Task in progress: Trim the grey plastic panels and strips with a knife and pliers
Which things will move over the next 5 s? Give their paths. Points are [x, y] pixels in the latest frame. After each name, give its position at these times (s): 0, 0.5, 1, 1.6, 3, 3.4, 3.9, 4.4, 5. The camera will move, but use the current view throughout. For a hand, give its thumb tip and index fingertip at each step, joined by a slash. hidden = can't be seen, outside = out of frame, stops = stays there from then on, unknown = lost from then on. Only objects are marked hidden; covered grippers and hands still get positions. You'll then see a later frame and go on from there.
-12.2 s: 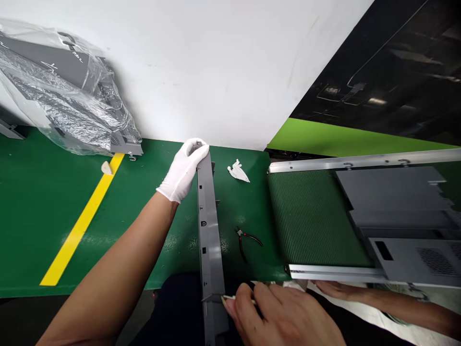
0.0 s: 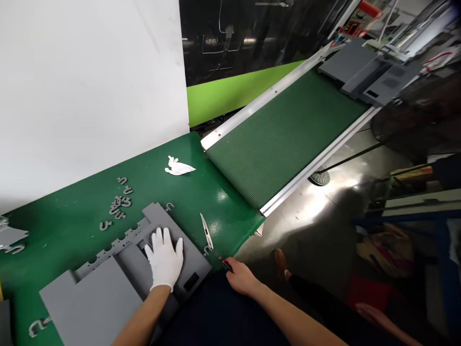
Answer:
black-handled cutting pliers: [225, 264] [220, 266] [217, 267] [216, 265] [213, 258] [212, 257] stops
left hand: [176, 238]/[163, 229] [184, 247]/[172, 235] [186, 246]/[173, 234] [186, 246]/[174, 234] [188, 246]/[174, 233] [206, 245]/[205, 246] [213, 242]/[209, 250] stops
right hand: [231, 273]/[225, 270] [216, 270]/[223, 270] [211, 268]/[217, 268] [211, 265]/[217, 267] [211, 256]/[217, 266] stops

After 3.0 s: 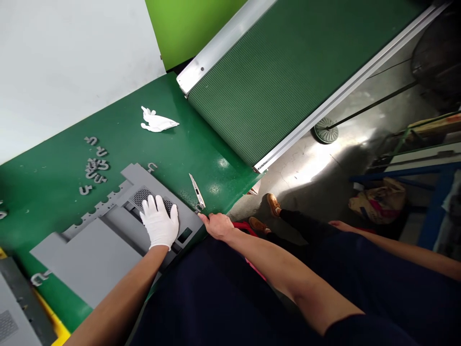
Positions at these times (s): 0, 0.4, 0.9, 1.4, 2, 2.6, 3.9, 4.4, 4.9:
black-handled cutting pliers: [204, 216] [202, 215] [202, 214] [201, 214] [201, 213] [201, 215] [211, 223] [198, 216] [158, 183]
small grey plastic hook: [197, 210] [197, 209] [197, 208] [196, 209] [196, 208] [195, 209] [81, 171] hidden hidden
left hand: [175, 206]/[158, 195] [193, 205]/[194, 206] [201, 202]/[198, 209] [201, 202]/[199, 209] [201, 201]/[196, 210] [201, 201]/[195, 211] [92, 170]/[89, 171] [150, 167]/[146, 175] [148, 166]/[153, 172]
right hand: [200, 214]/[209, 223] [198, 215]/[207, 225] [200, 213]/[208, 219] [199, 214]/[208, 220] [198, 212]/[207, 222] [194, 216]/[207, 219] [203, 225]/[207, 235] [186, 212]/[192, 221] [157, 186]/[170, 191]

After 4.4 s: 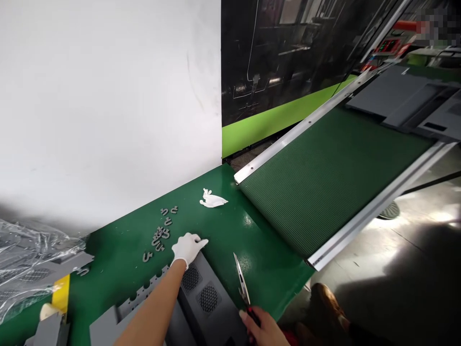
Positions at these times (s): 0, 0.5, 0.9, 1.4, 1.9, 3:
black-handled cutting pliers: [251, 315] [212, 258] [209, 256] [207, 251] [207, 250] [239, 265]
left hand: [207, 240]/[202, 245] [205, 238]/[206, 243] [206, 238]/[206, 243] [206, 239]/[207, 244] [207, 238]/[207, 243] [150, 235]/[143, 236]
right hand: [239, 305]/[242, 320] [211, 262]/[219, 268] [205, 258]/[213, 264] [203, 252]/[210, 262] [204, 251]/[212, 262] [237, 260]/[237, 281]

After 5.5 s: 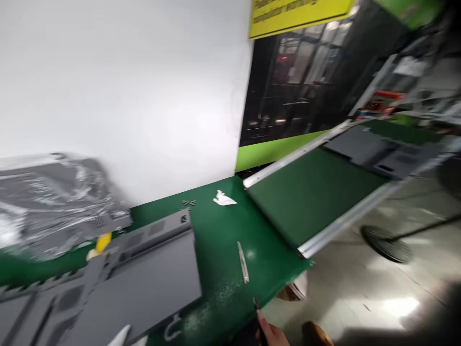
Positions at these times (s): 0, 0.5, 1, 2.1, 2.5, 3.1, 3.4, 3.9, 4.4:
grey plastic panel with vents: hidden hidden outside [170, 281] [173, 274] stops
black-handled cutting pliers: [259, 319] [256, 292] [255, 270] [250, 292] [240, 288] [238, 289] [235, 284] stops

